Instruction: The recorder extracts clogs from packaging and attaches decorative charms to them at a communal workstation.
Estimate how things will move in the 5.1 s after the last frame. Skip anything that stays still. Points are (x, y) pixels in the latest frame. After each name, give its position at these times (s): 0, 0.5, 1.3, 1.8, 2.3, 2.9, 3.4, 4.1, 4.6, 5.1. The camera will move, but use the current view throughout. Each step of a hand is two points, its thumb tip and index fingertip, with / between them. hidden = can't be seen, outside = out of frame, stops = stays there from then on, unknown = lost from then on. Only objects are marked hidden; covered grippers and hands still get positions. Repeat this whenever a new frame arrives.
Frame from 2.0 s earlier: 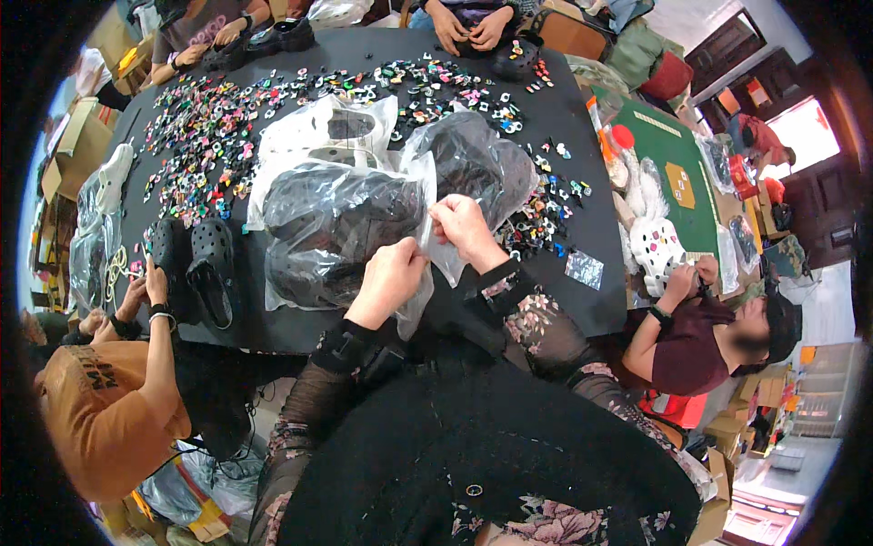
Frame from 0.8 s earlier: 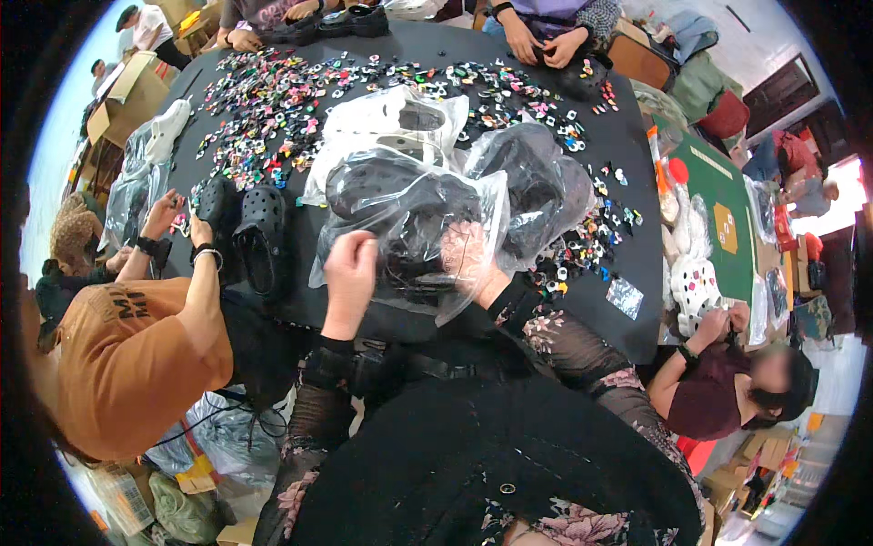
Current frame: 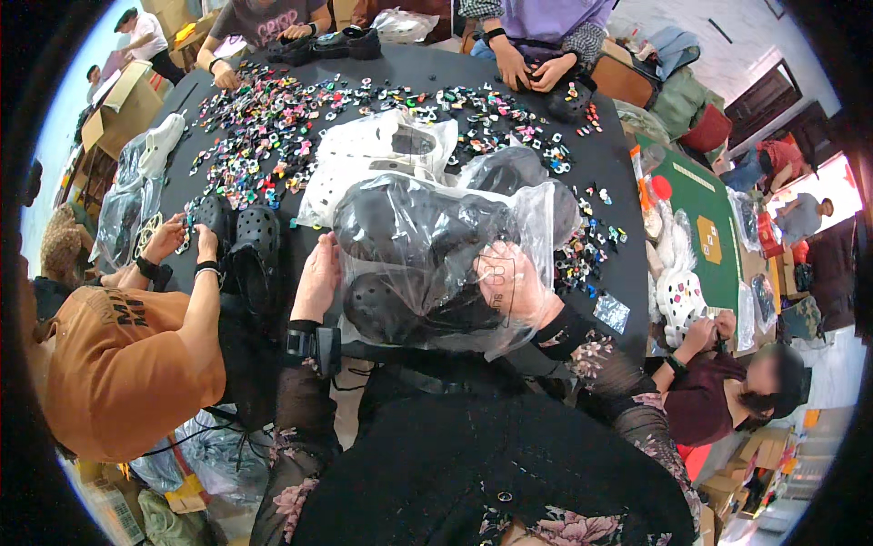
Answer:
translucent plastic shoe bag: (439, 262) (407, 253) (377, 241) (379, 240) (462, 252) (448, 286) (695, 235) (672, 260) (648, 235) (660, 218)
black clog: (423, 225) (439, 230) (576, 198) (557, 199) (461, 189) (479, 185) (479, 202) stops
black clog: (416, 306) (437, 307) (535, 263) (512, 258) hidden hidden (382, 271) stops
left hand: (325, 237)/(340, 237) (300, 229)/(310, 232) (246, 232)/(254, 230) (215, 239)/(222, 232) (258, 242)/(222, 208) (496, 299)/(517, 272) (437, 221)/(454, 193) (507, 217)/(433, 7) (323, 396)/(337, 213) (220, 367)/(227, 246)
right hand: (477, 271)/(480, 268) (506, 280)/(506, 274) (594, 279)/(604, 273) (571, 284)/(580, 281) (459, 249)/(461, 246) (473, 266)/(469, 243) (725, 271)/(730, 261) (657, 300)/(669, 292) (662, 235)/(664, 209) (629, 216)/(626, 195)

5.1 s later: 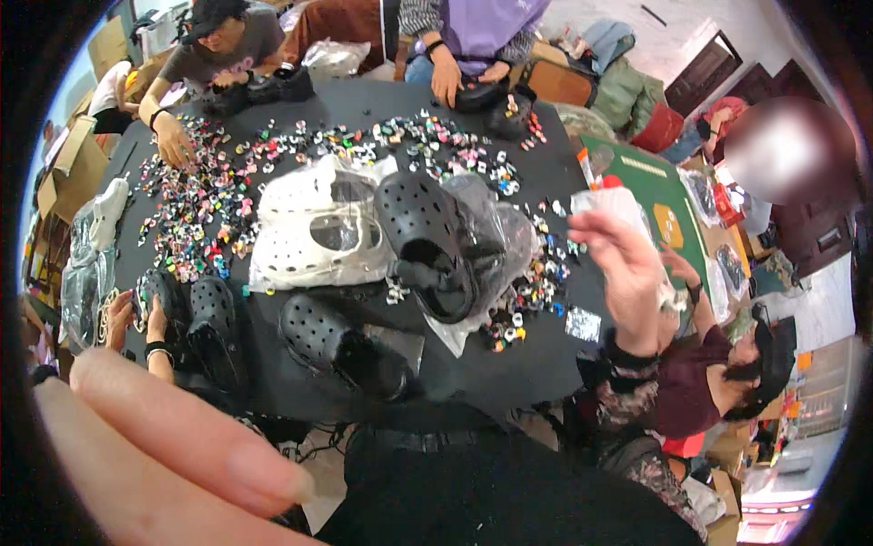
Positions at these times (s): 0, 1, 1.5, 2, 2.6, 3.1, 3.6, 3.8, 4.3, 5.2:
translucent plastic shoe bag: (614, 216) (722, 277) stops
black clog: (426, 243) (423, 236) (401, 255) (404, 254) (425, 281) (446, 280) (471, 298) (462, 300) (476, 290) (380, 265)
bagged pair of black clogs: (488, 248) (488, 248) (483, 235) (491, 225) (491, 225) (491, 225) (491, 225) (491, 225) (491, 225) (473, 249)
left hand: (210, 526)/(168, 399) (436, 300)/(432, 262) (407, 330)/(406, 307) (403, 318)/(392, 292) (396, 303)/(393, 316) (439, 314)/(436, 327) (454, 310)/(449, 321) (455, 316)/(448, 330) (475, 342)/(461, 345) (350, 293)/(346, 314)
right hand: (590, 241)/(583, 218) (498, 281)/(518, 263) (487, 284)/(505, 260) (432, 246)/(445, 222) (463, 254)/(461, 245) (506, 277)/(490, 271) (514, 319)/(530, 289) (509, 319)/(517, 288) (511, 315)/(494, 306) (502, 292)/(506, 277)

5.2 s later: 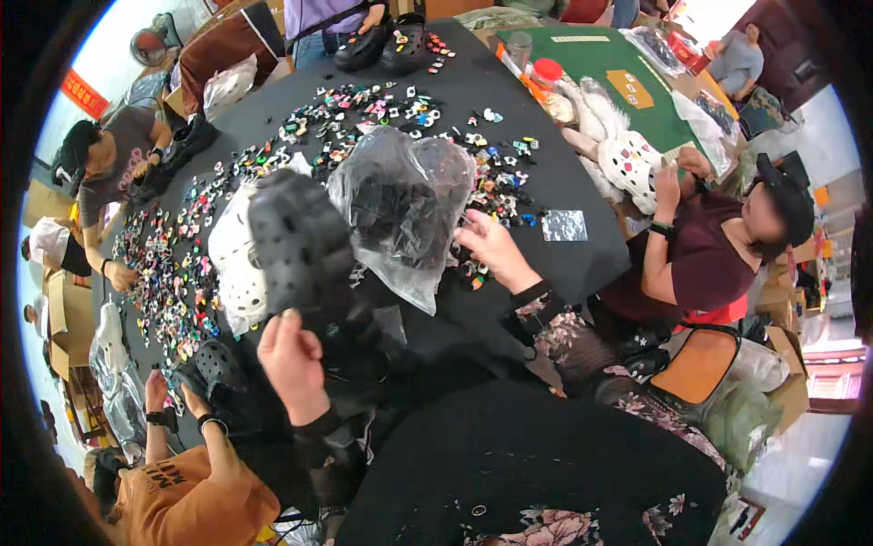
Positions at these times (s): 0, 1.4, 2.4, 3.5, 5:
black clog: (311, 273) (236, 415) (339, 266) (317, 304) (287, 313)
bagged pair of black clogs: (401, 207) (223, 267) (263, 256) stops
left hand: (290, 315)/(294, 335) (234, 460)/(243, 462) (296, 305)/(300, 310) (292, 350)/(296, 361) (274, 375)/(275, 386)
right hand: (450, 236)/(454, 217) (254, 259)/(237, 257) (479, 321)/(473, 315) (416, 256)/(412, 246) (383, 230)/(385, 229)

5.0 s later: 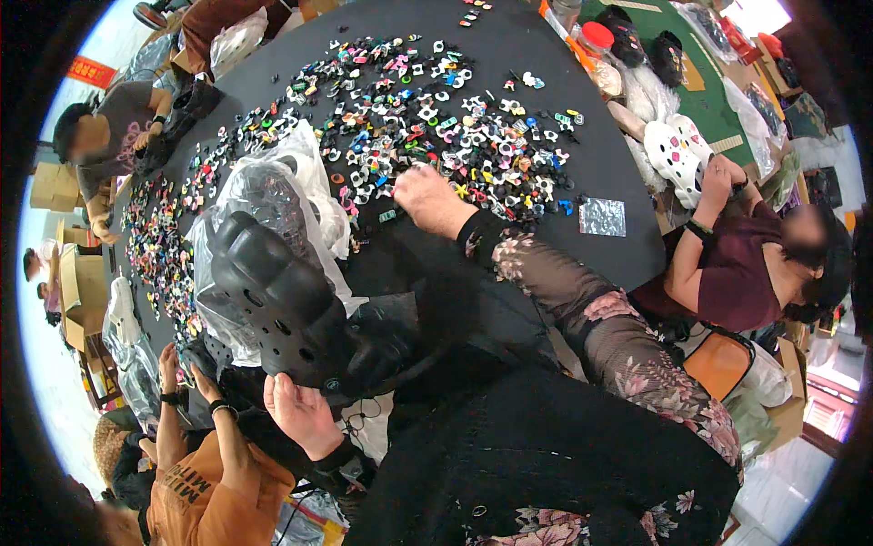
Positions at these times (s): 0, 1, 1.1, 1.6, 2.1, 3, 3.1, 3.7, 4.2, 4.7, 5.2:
black clog: (293, 307) (317, 276) (327, 272) (407, 257) (429, 255) stops
yellow shoe charm: hidden hidden hidden hidden (450, 207) (449, 210) (468, 210) hidden hidden hidden hidden
pink shoe charm: hidden hidden hidden hidden hidden hidden hidden (504, 161) (515, 161) (517, 178) (523, 193)
left hand: (280, 373)/(282, 386) (297, 348)/(297, 361) (305, 336)/(303, 354) (386, 276)/(390, 293) (437, 274)/(441, 287) (426, 277)/(429, 291) (414, 277)/(415, 292) (406, 278)/(410, 287) stops
right hand: (403, 204)/(405, 203) (432, 189)/(429, 181) (467, 166)/(464, 162) (477, 189)/(476, 186) (461, 209)/(459, 203) (458, 208)/(458, 203) (475, 207)/(476, 202) (514, 163)/(504, 156) (518, 165)/(517, 162) (519, 178)/(519, 173) (526, 193)/(527, 189)

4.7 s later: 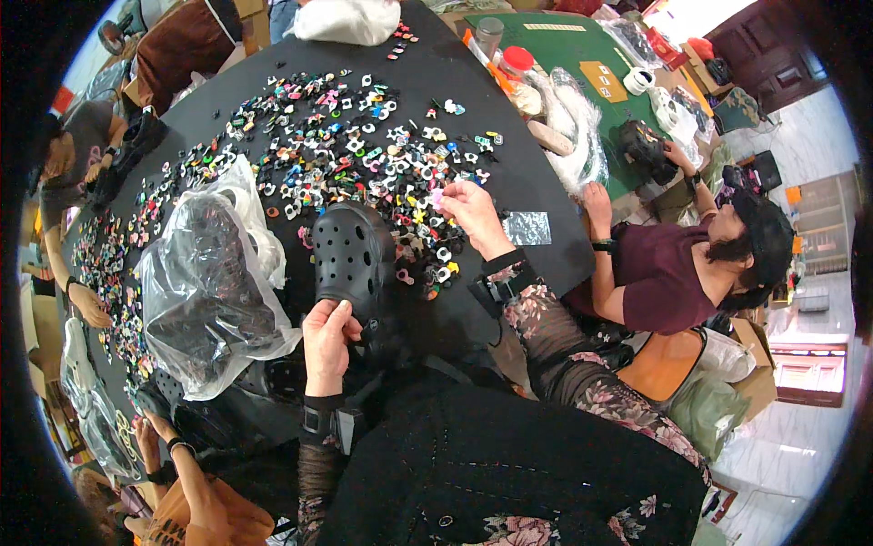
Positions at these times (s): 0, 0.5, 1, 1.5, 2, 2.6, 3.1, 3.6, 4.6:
pink shoe charm: (438, 198) (445, 213) (361, 229) (353, 237) stops
left hand: (343, 303)/(349, 306) (343, 302)/(346, 308) (371, 296)/(375, 302) (376, 295)/(379, 301) (379, 293)/(381, 300) (381, 293)/(381, 299) (384, 290)/(381, 298) (386, 290)/(380, 302) (385, 290)/(374, 302)
right hand: (439, 198)/(439, 194) (447, 213)/(448, 208) (370, 226)/(365, 225) (363, 242)/(358, 236) (367, 233)/(363, 227) (360, 232)/(359, 226) (361, 237)/(354, 233) (364, 245)/(350, 235) (354, 246)/(353, 237)

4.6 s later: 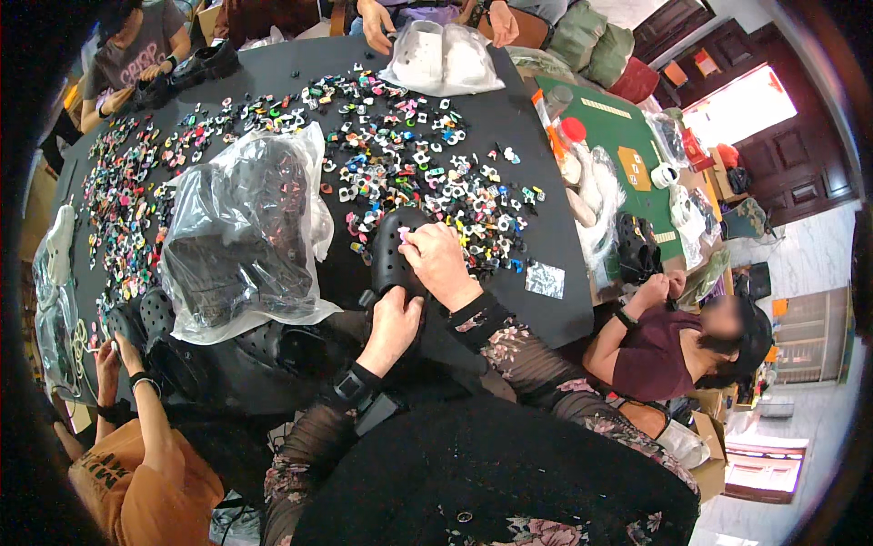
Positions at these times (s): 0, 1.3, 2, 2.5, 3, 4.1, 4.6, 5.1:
pink shoe charm: (404, 233) (405, 232) (413, 227) (440, 227) (420, 222) (418, 245) (412, 237) (405, 236)
left hand: (418, 296)/(402, 304) (419, 296)/(404, 304) (409, 298)/(401, 303) (389, 290)/(387, 296) (392, 291)/(390, 297) (417, 298)/(407, 310) stops
right hand: (404, 247)/(405, 239) (416, 237)/(417, 234) (427, 229)/(426, 227) (447, 225)/(445, 223) (431, 227)/(433, 225) (423, 254)/(424, 247) (416, 249)/(414, 240) (415, 247)/(414, 242)

